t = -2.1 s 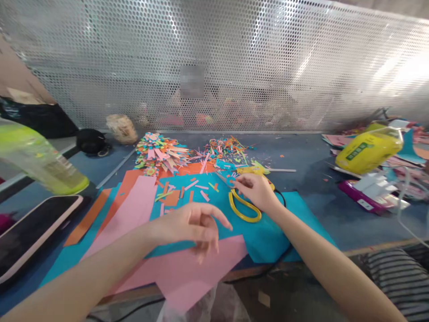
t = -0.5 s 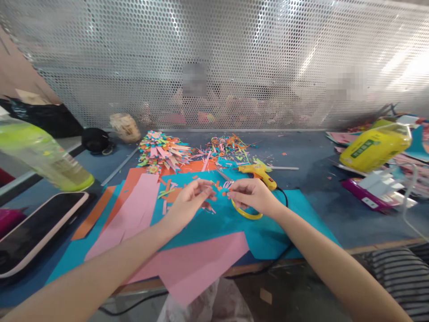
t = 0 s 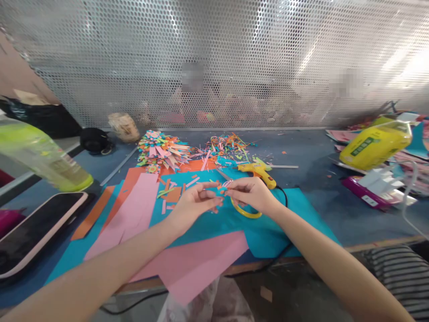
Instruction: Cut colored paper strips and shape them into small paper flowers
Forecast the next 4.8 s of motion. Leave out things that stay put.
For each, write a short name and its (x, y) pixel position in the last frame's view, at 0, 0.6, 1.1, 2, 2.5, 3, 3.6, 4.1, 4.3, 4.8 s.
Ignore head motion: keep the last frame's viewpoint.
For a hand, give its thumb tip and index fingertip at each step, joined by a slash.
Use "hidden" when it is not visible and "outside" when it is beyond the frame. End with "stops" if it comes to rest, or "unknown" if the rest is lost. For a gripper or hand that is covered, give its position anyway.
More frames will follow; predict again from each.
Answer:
small pink looped paper flower: (226, 185) (233, 181) (223, 199) (223, 199) (223, 199) (223, 199) (223, 199) (223, 199) (223, 199) hidden
left hand: (222, 199)/(219, 185) (216, 203)/(216, 185) (213, 197)/(216, 188) (215, 198)/(217, 191) (216, 197)/(212, 186) (214, 194)/(214, 185) (211, 198)/(196, 164) (213, 199)/(211, 168) (205, 190)/(206, 166) (191, 176)/(215, 177)
right hand: (226, 192)/(224, 192) (240, 180)/(238, 180) (231, 194)/(222, 191) (221, 196)/(219, 202) (224, 197)/(222, 201) (218, 197)/(211, 202) (225, 185)/(223, 186) (218, 195)/(219, 195) (229, 186)/(223, 185) (227, 193)/(219, 193)

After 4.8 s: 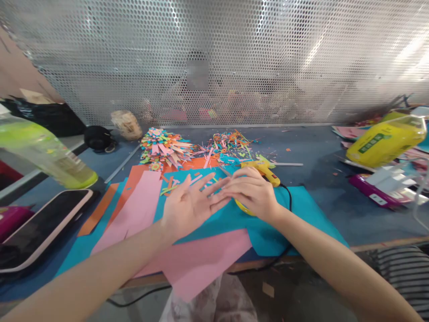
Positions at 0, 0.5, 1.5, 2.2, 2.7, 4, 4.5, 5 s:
left hand: (194, 174)/(217, 175) (190, 178)/(221, 186) (181, 174)/(216, 173) (169, 175)/(210, 163) (185, 176)/(215, 177) (216, 202)/(210, 169) (216, 202)/(218, 182) (212, 194)/(203, 162)
right hand: (230, 191)/(222, 191) (210, 216)/(199, 217) (213, 205)/(211, 207) (224, 196)/(219, 196) (214, 205)/(207, 202) (223, 197)/(220, 197) (224, 192)/(224, 195) (224, 190)/(220, 188)

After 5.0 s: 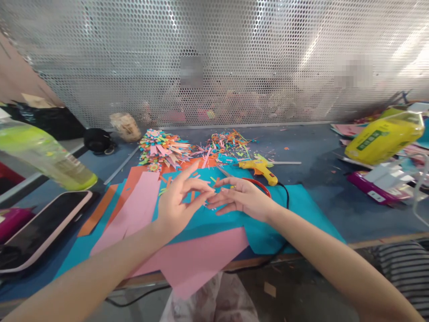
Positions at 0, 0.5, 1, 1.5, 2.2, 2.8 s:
left hand: (209, 192)/(198, 162) (218, 196)/(212, 169) (213, 193)/(212, 167) (207, 182)/(187, 150) (221, 192)/(215, 173) (203, 189)/(212, 180)
right hand: (220, 189)/(217, 187) (219, 191)/(214, 184) (221, 194)/(213, 182) (221, 202)/(208, 185) (220, 198)/(208, 193) (295, 158)/(304, 184)

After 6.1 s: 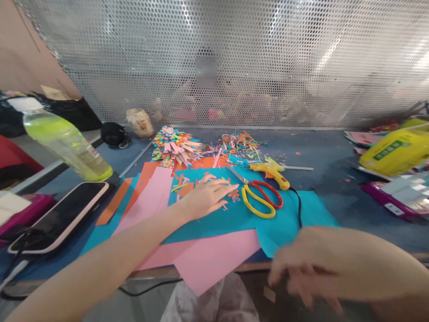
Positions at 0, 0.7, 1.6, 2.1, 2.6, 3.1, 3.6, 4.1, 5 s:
small pink looped paper flower: (235, 197) (235, 197) (237, 181) (236, 181) (232, 183) (237, 176) (231, 189) (233, 200) (233, 200)
left hand: (226, 202)/(238, 187) (230, 194)/(242, 179) (230, 186)/(224, 166) (231, 189)/(223, 167) (231, 191)/(223, 170) (207, 178)/(207, 166) (200, 184)/(205, 171) unknown
right hand: (299, 281)/(290, 277) (249, 179)/(249, 187) (239, 188)/(245, 192) (239, 188)/(247, 192) (237, 190)/(243, 195) (243, 181)/(243, 186) (241, 189)/(233, 190) (249, 182)/(237, 178) (266, 167)/(278, 169)

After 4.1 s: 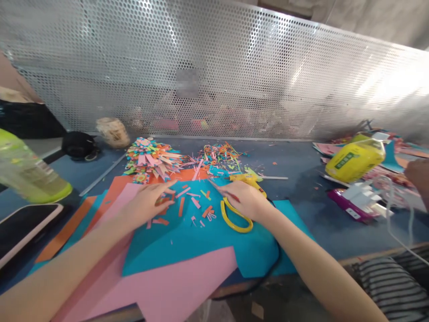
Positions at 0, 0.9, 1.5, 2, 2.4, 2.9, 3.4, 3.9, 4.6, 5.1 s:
yellow hot glue gun: (248, 181) (249, 178) (254, 163) (252, 159) (231, 174) (225, 185) (220, 187) (228, 173) (227, 177) (226, 177)
short orange paper strip: (182, 207) (182, 207) (190, 209) (197, 212) (209, 204) (210, 211) (210, 212) (204, 199) (189, 193) (189, 193)
right hand: (226, 195)/(215, 191) (244, 179)/(256, 180) (251, 169)/(257, 169) (242, 173)/(259, 166) (214, 199)/(237, 180) (214, 204)/(233, 185) (213, 206)/(229, 187) (222, 197)/(240, 176) (229, 190)/(240, 173) (229, 190)/(238, 176)

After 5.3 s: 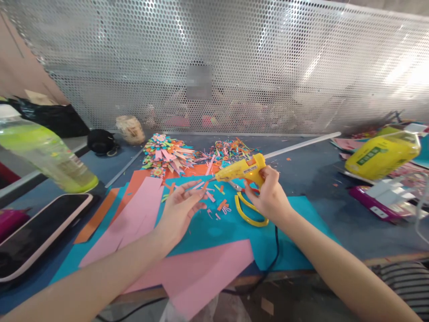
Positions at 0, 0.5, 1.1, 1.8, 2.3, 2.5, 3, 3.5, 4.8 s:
yellow hot glue gun: (244, 170) (243, 171) (242, 170) (256, 171) (259, 175) stops
small pink looped paper flower: (226, 208) (226, 208) (226, 208) (226, 208) (224, 202) (224, 200) (230, 195) (233, 194) (227, 200)
short orange paper strip: (206, 186) (205, 186) (206, 185) (206, 184) (209, 187) (208, 187) (210, 189) (214, 192) (218, 199)
left hand: (205, 191)/(199, 183) (205, 191)/(198, 183) (204, 190)/(198, 181) (205, 189)/(202, 182) (208, 191)/(203, 184) (207, 191)/(203, 184) (208, 191)/(209, 189) (211, 193)/(213, 192) (217, 200)/(218, 198)
right hand: (246, 183)/(256, 172) (247, 183)/(255, 174) (246, 184)/(253, 174) (242, 188)/(244, 175) (225, 215)/(215, 204) (228, 202)/(219, 195) (230, 192)/(229, 184) (232, 194)/(230, 188) (228, 199)/(233, 194)

